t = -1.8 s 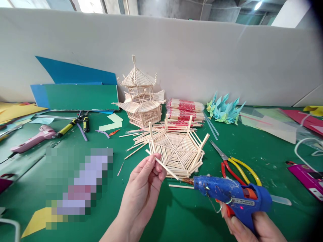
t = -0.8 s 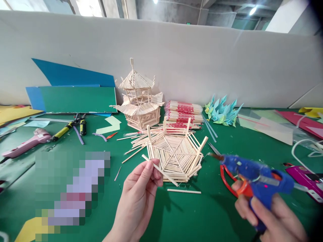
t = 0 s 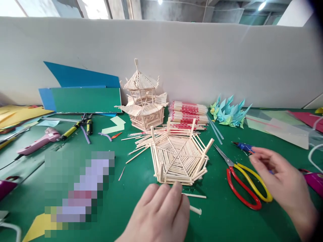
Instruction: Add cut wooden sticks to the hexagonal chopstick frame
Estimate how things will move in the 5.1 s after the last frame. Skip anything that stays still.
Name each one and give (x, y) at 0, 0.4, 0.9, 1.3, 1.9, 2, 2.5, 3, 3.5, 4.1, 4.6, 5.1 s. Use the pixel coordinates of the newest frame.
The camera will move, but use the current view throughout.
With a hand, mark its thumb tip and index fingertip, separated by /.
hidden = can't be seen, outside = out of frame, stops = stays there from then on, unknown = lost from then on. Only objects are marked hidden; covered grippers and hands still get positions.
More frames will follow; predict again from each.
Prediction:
blue hot glue gun: (247, 149) (259, 155) stops
cut wooden stick: (191, 208) hidden hidden hidden hidden hidden hidden hidden hidden (170, 175) stops
left hand: (180, 203)/(188, 203) (182, 188)/(185, 190) (184, 180)/(185, 181) (185, 179)/(186, 180) (183, 178)/(187, 180) (182, 178)/(187, 180) (183, 175)/(187, 180) (184, 175)/(188, 178) (182, 179)/(186, 170) (162, 175)/(165, 169) (160, 173)/(162, 178) (161, 173)/(163, 177)
right hand: (252, 159)/(253, 153) (208, 178)/(204, 169) (198, 180)/(196, 173) (198, 179)/(195, 174) (198, 179)/(196, 179) (198, 179)/(196, 179) (197, 177)/(196, 166) (194, 173)/(191, 170) (195, 178)/(193, 166) (174, 178)/(180, 179) (177, 171)/(182, 179) (177, 170)/(183, 178)

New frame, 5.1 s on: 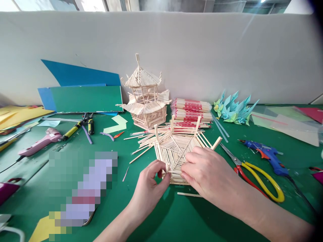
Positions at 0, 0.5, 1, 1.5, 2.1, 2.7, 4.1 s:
cut wooden stick: (176, 173) (176, 172) (176, 173) (176, 173) (186, 176) stops
left hand: (167, 173)/(170, 178) (168, 172)/(169, 179) (168, 173)/(170, 178) (168, 173)/(170, 179) (168, 177)/(170, 171) (173, 179)/(173, 172) (173, 176)/(173, 181)
right hand: (184, 170)/(191, 179) (185, 171)/(191, 179) (185, 170)/(190, 179) (186, 170)/(191, 179) (233, 166)/(232, 153) (206, 184)/(207, 168) (211, 183)/(221, 160)

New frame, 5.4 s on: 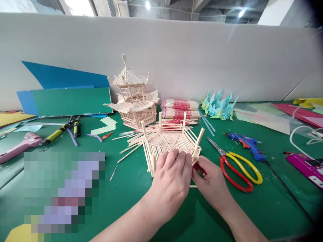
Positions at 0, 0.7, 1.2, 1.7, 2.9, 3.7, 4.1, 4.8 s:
cut wooden stick: (192, 186) (192, 186) (192, 186) (192, 186) (192, 186) (192, 186) (192, 186) (183, 187)
left hand: (185, 171)/(190, 159) (184, 166)/(188, 169) (184, 166)/(190, 170) (185, 169)/(189, 169) (185, 169)/(190, 162) (185, 170)/(190, 165) (186, 170)/(190, 162) (157, 213)/(163, 211)
right hand: (190, 167)/(192, 175) (189, 164)/(193, 173) (190, 165)/(190, 171) (189, 165)/(190, 172) (190, 165)/(187, 164) (190, 163)/(185, 165) (191, 164)/(186, 166) (198, 189)/(193, 188)

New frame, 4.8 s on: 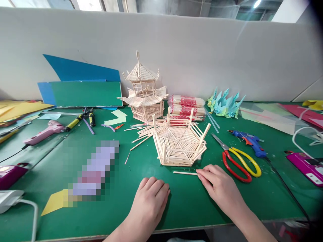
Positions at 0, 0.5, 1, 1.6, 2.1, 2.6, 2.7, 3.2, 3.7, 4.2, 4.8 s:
cut wooden stick: (188, 173) (187, 177) (185, 173) (185, 153) (185, 150) stops
left hand: (166, 190)/(171, 190) (175, 193)/(178, 197) (184, 184)/(185, 181) (186, 151)/(190, 156) (186, 148)/(190, 156) (186, 146)/(189, 160) (186, 146)/(188, 161) (184, 146)/(185, 164) (194, 153)/(194, 153) (191, 148)/(194, 154) (190, 147)/(192, 155)
right hand: (201, 175)/(196, 174) (197, 175)/(199, 182) (201, 179)/(194, 180) (211, 151)/(207, 143) (204, 153)/(198, 145) (201, 155)/(197, 148) stops

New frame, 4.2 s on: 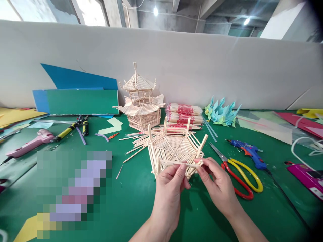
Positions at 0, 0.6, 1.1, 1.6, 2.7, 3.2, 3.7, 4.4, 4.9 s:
cut wooden stick: (180, 163) (180, 164) (178, 165) (178, 164) (180, 165) (191, 190) (189, 200) (152, 160) (152, 160)
left hand: (188, 164)/(191, 170) (186, 163)/(189, 172) (184, 164)/(186, 182) (185, 163)/(186, 179) (186, 165)/(187, 183) unknown
right hand: (199, 169)/(195, 164) (199, 170)/(194, 163) (200, 172)/(198, 161) (198, 170)/(196, 163) (208, 173)/(207, 160) (216, 195)/(212, 195) (212, 187)/(209, 175) (188, 167)/(187, 166) (188, 166)/(188, 166)

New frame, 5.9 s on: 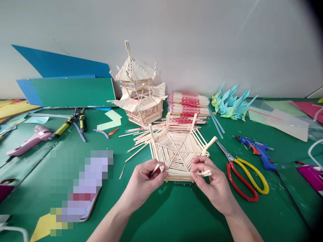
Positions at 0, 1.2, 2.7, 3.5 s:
cut wooden stick: (155, 169) (154, 169) (169, 208) (191, 241)
red and yellow scissors: (239, 169) (239, 169) (238, 166) (273, 189)
left hand: (167, 171)/(166, 177) (166, 171)/(167, 176) (172, 214)/(174, 228) outside
right hand: (193, 175)/(193, 176) (195, 174)/(193, 176) (250, 178)/(247, 171) (283, 200)/(265, 189)

